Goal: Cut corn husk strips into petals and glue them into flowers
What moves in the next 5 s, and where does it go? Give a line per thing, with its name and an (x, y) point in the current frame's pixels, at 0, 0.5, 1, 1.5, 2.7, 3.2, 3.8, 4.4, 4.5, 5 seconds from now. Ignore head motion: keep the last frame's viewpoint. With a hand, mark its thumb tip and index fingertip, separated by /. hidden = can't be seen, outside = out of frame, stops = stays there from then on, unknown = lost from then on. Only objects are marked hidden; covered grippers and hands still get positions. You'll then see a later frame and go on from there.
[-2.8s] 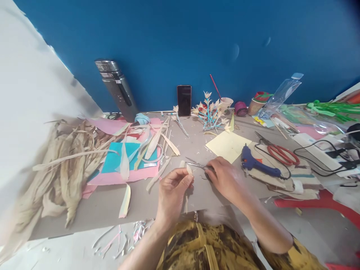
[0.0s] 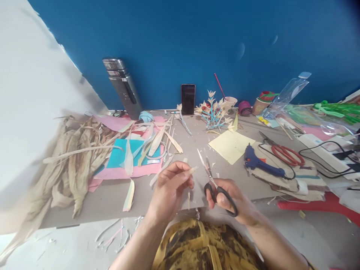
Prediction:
black-handled scissors: (214, 185) (220, 198) (221, 200) (221, 201) (208, 163) (208, 163) (209, 159) stops
small corn husk petal: (192, 170) (193, 182) (194, 184) (194, 185) (192, 161) (188, 152) (186, 134) (188, 134) (189, 133) (193, 131)
left hand: (190, 173)/(189, 172) (193, 183)/(194, 162) (194, 183)/(194, 166) (195, 183)/(193, 166) (191, 168)/(186, 165) (191, 162)/(184, 160) (188, 139)/(181, 141) (181, 140)/(178, 149) stops
right hand: (218, 198)/(209, 204) (233, 217)/(229, 218) (225, 219)/(232, 218) (223, 218)/(234, 216) (212, 169)/(220, 167) (214, 169)/(220, 170) (187, 132)/(191, 140) (188, 132)/(191, 140) (189, 130)/(192, 139) (192, 129)/(195, 137)

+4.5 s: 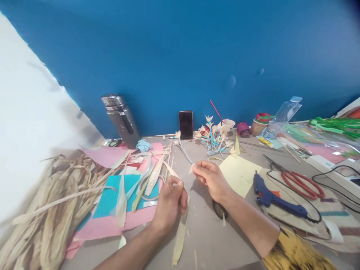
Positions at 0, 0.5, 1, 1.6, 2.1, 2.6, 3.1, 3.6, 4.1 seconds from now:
small corn husk petal: (191, 169) (196, 166) (193, 167) (198, 153) (203, 145) hidden hidden hidden hidden
pale corn husk strip: (180, 236) (180, 236) (180, 236) (180, 236) (180, 236) (180, 236) (192, 223) (199, 189) (201, 187)
left hand: (184, 179)/(182, 189) (184, 177)/(181, 189) (180, 174)/(177, 196) (193, 187)/(190, 204) (193, 187)/(187, 196) (179, 174)/(177, 190) (183, 177)/(187, 185) (196, 194)/(191, 206) (187, 190)/(189, 196)
right hand: (192, 167)/(196, 175) (195, 164)/(198, 172) (193, 165)/(196, 172) (197, 152)/(198, 151) (206, 147)/(205, 153) (201, 202)/(197, 201) (195, 193)/(194, 189) (207, 183)/(203, 173) (215, 184)/(215, 185)

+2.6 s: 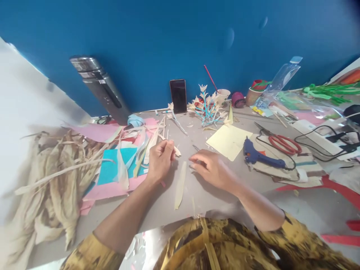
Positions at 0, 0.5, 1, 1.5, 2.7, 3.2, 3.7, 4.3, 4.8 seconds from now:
pale corn husk strip: (181, 185) (187, 178) (193, 150) (195, 149) (198, 163) (194, 159) (194, 155) (192, 156) (189, 170)
left hand: (173, 141)/(173, 154) (177, 144)/(181, 151) (190, 156)/(186, 166) (182, 154)/(184, 160) (191, 164)/(184, 174) (190, 162)/(184, 172) (191, 158)/(183, 170) (188, 157)/(187, 162) (189, 156)/(187, 162)
right hand: (195, 163)/(191, 163) (190, 157)/(189, 153) (200, 146)/(196, 139) (208, 147)/(207, 148) (215, 145)/(211, 147) (204, 156)/(203, 161) (198, 156)/(195, 149) (194, 157)/(195, 161) (192, 155)/(196, 161)

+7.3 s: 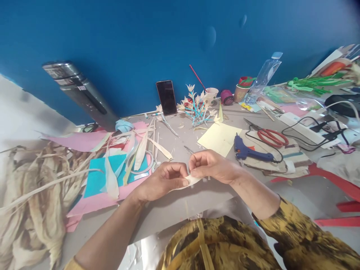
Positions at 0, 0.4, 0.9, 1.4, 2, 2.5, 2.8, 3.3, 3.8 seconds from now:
black-handled scissors: (188, 149) (188, 149) (188, 149) (188, 149) (195, 157) (198, 161) (201, 159) (203, 170) (197, 171)
pale corn husk strip: (191, 180) (192, 180) (187, 172) (185, 163) (181, 167) (173, 160) (173, 155) (176, 151) (179, 153)
left hand: (192, 183)/(184, 185) (193, 184)/(184, 186) (189, 174)/(182, 178) (187, 166)/(182, 171) (182, 162)/(179, 166) (174, 152)/(171, 158) (173, 156)/(171, 155) (175, 157)/(173, 160) (178, 159)/(175, 162)
right hand: (191, 175)/(193, 172) (199, 162)/(192, 164) (209, 147)/(202, 155) (186, 161)/(189, 167) (186, 159)/(191, 166) (204, 167)/(208, 167) (208, 165)/(211, 169) (202, 182)/(210, 178) (194, 184)/(210, 180)

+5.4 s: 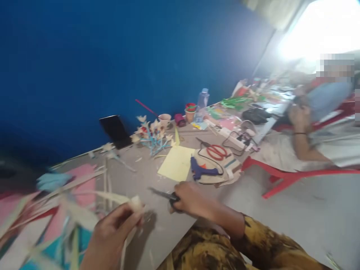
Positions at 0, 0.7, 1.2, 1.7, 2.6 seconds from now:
black-handled scissors: (169, 197) (163, 189) (175, 193) stops
pale corn husk strip: hidden (70, 186) (10, 205) outside outside
pink paper sheet: (56, 229) (56, 229) (56, 229) outside outside
right hand: (171, 210)/(178, 200) (165, 202)/(168, 204) outside outside outside

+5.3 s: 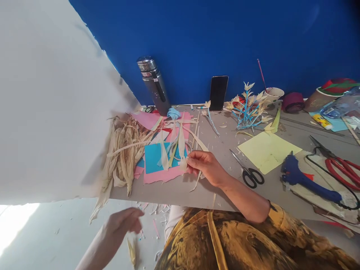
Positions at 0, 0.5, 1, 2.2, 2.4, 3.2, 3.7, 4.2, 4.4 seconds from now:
black-handled scissors: (248, 172) (248, 172) (248, 172) (248, 172) (248, 172) (245, 170) (242, 170) (250, 179) (241, 183)
pale corn husk strip: (184, 164) (212, 180) (217, 173) (217, 169) (218, 167) (225, 172) (221, 162) (222, 157) (225, 154)
right hand: (187, 159)/(189, 167) (213, 174)/(215, 183) (224, 167)/(227, 177) (220, 164)/(220, 175) (222, 172)/(223, 174) (249, 169)/(250, 169) (250, 179)/(256, 179) (262, 195)/(245, 188) (260, 199)/(240, 199)

